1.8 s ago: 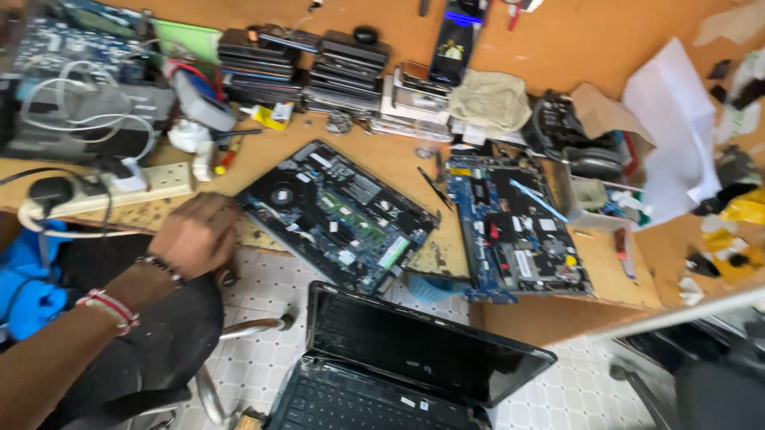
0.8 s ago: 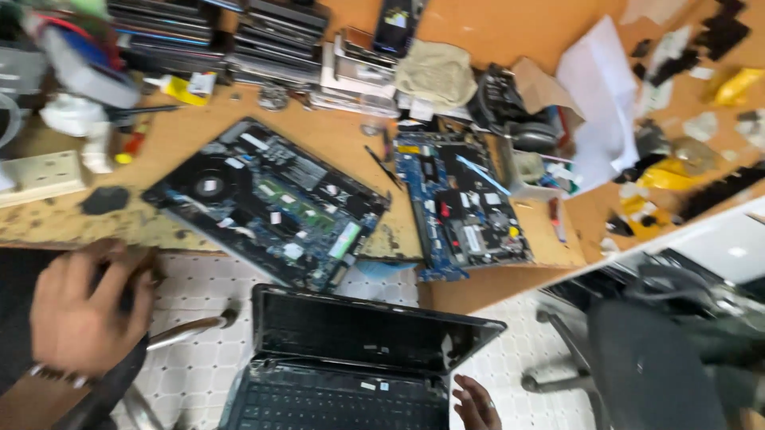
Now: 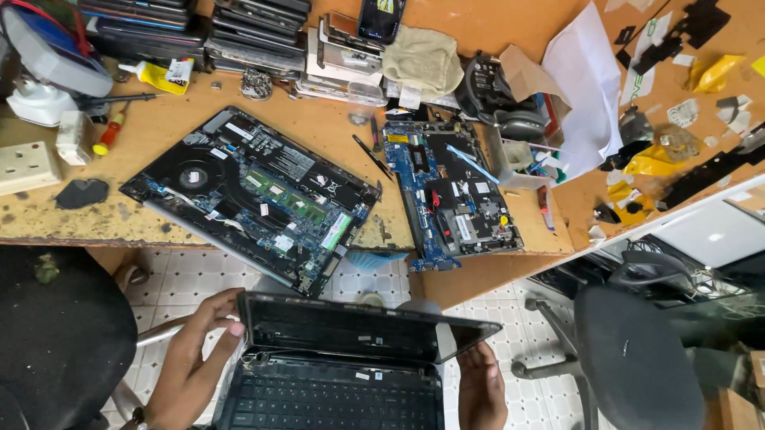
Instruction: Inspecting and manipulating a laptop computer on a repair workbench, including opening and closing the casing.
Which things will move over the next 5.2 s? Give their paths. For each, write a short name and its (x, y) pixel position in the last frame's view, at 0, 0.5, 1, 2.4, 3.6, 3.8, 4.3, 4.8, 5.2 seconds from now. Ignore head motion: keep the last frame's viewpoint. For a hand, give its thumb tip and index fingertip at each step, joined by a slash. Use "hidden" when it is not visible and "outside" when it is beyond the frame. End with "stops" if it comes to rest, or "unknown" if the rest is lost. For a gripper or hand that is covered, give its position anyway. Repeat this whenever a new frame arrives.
black HP laptop: (344, 364) (347, 386) (355, 378) (346, 383) (344, 397) (347, 403) (347, 415) (347, 425) (345, 429)
left hand: (240, 321)/(243, 290) (222, 351)/(253, 348) (242, 327)/(252, 313) (249, 328)/(255, 334) (247, 340)/(261, 348) (246, 345)/(256, 363) (247, 346)/(262, 357) (247, 351)/(251, 370) (249, 359)/(251, 378)
right hand: (492, 367)/(477, 339) (494, 388)/(467, 366) (486, 359)/(478, 352) (446, 362)/(446, 367) (455, 371)/(444, 370) (459, 373)/(447, 372) stops

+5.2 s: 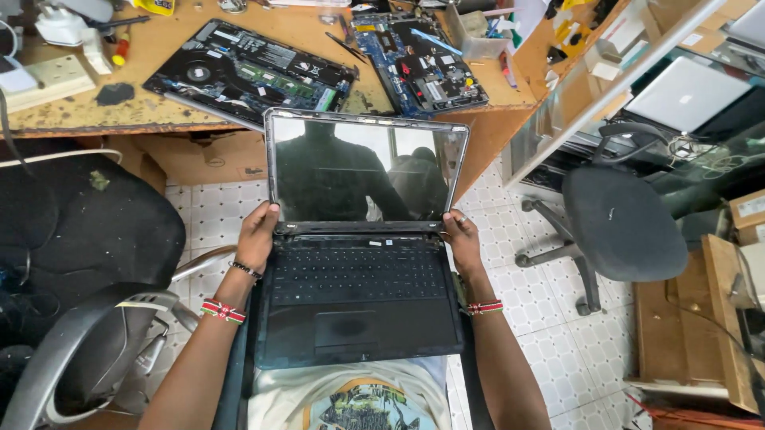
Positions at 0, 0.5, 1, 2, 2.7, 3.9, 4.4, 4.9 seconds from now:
black HP laptop: (359, 241) (358, 241) (353, 235) (359, 250) (360, 253) (360, 269) stops
left hand: (274, 208)/(279, 220) (272, 206)/(280, 216) (272, 199)/(279, 187) (277, 217)/(280, 208) (267, 236)/(300, 221) (253, 261)/(279, 253) stops
right hand: (446, 213)/(439, 216) (444, 212)/(440, 207) (444, 211)/(441, 201) (442, 202)/(435, 198) (433, 234)/(433, 223) (447, 245)/(429, 239) (447, 238)/(429, 236) (458, 248)/(431, 244)

